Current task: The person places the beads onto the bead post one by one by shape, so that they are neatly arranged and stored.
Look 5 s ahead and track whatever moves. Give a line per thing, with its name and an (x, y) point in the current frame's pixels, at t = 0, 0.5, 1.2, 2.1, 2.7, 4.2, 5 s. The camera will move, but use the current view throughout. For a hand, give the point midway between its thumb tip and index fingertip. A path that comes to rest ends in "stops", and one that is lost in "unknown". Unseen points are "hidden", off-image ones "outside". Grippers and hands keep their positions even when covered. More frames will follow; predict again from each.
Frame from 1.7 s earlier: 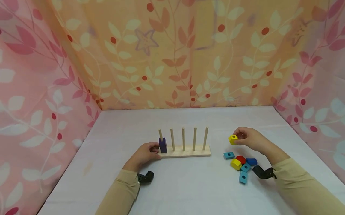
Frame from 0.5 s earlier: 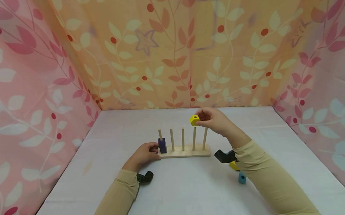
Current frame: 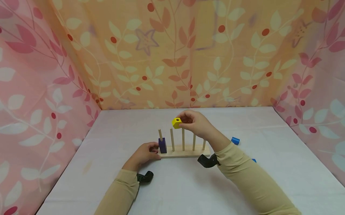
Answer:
yellow bead: (177, 123) (171, 124) (171, 128) (172, 145) (173, 149) stops
right hand: (177, 123) (170, 123) (171, 127) (174, 145) (175, 148) (206, 143) (232, 156)

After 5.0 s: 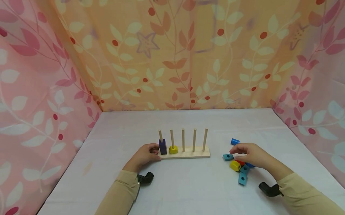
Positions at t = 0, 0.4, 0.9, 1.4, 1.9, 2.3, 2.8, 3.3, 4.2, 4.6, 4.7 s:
yellow bead: (235, 166) (235, 166) (234, 166) (234, 166) (234, 159) (233, 151) (223, 135) (203, 125) (171, 128) stops
right hand: (232, 157) (234, 163) (232, 168) (230, 167) (232, 161) (232, 153) (221, 135) (202, 126) (170, 129) stops

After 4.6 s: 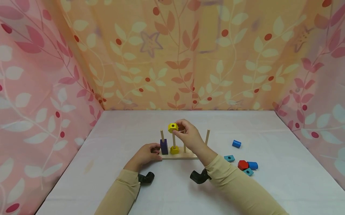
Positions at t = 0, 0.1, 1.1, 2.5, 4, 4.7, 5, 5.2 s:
yellow bead: (173, 128) (173, 128) (173, 140) (174, 145) stops
right hand: (172, 128) (172, 129) (175, 140) (181, 144) (243, 160) (243, 165) (242, 162) (243, 161)

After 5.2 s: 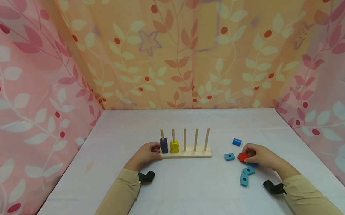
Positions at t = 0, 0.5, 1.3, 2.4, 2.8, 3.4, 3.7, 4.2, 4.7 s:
red hexagonal bead: (243, 157) (241, 155) (219, 123) (175, 121) (172, 125) (173, 132) (174, 135) (174, 139) (174, 139)
right hand: (243, 159) (242, 157) (219, 123) (176, 121) (172, 124) (174, 127) (175, 132) (174, 139) (175, 138)

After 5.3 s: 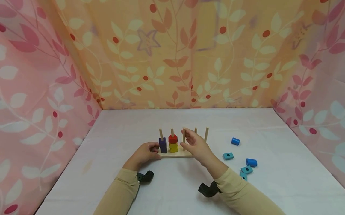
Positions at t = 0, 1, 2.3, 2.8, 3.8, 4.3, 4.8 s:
blue cylindrical bead: (251, 162) (251, 162) (251, 161) (250, 155) (224, 124) (199, 119) (188, 123)
right hand: (181, 137) (234, 139) (248, 163) (247, 158) (220, 124) (198, 119) (187, 123)

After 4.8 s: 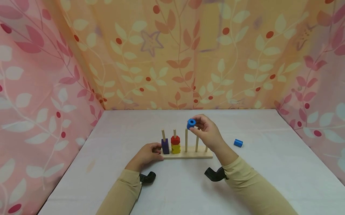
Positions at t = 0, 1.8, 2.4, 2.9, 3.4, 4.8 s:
blue cylindrical bead: (191, 124) (186, 142) (186, 146) (186, 148) stops
right hand: (190, 125) (186, 142) (187, 147) (187, 148) (188, 146) (234, 135)

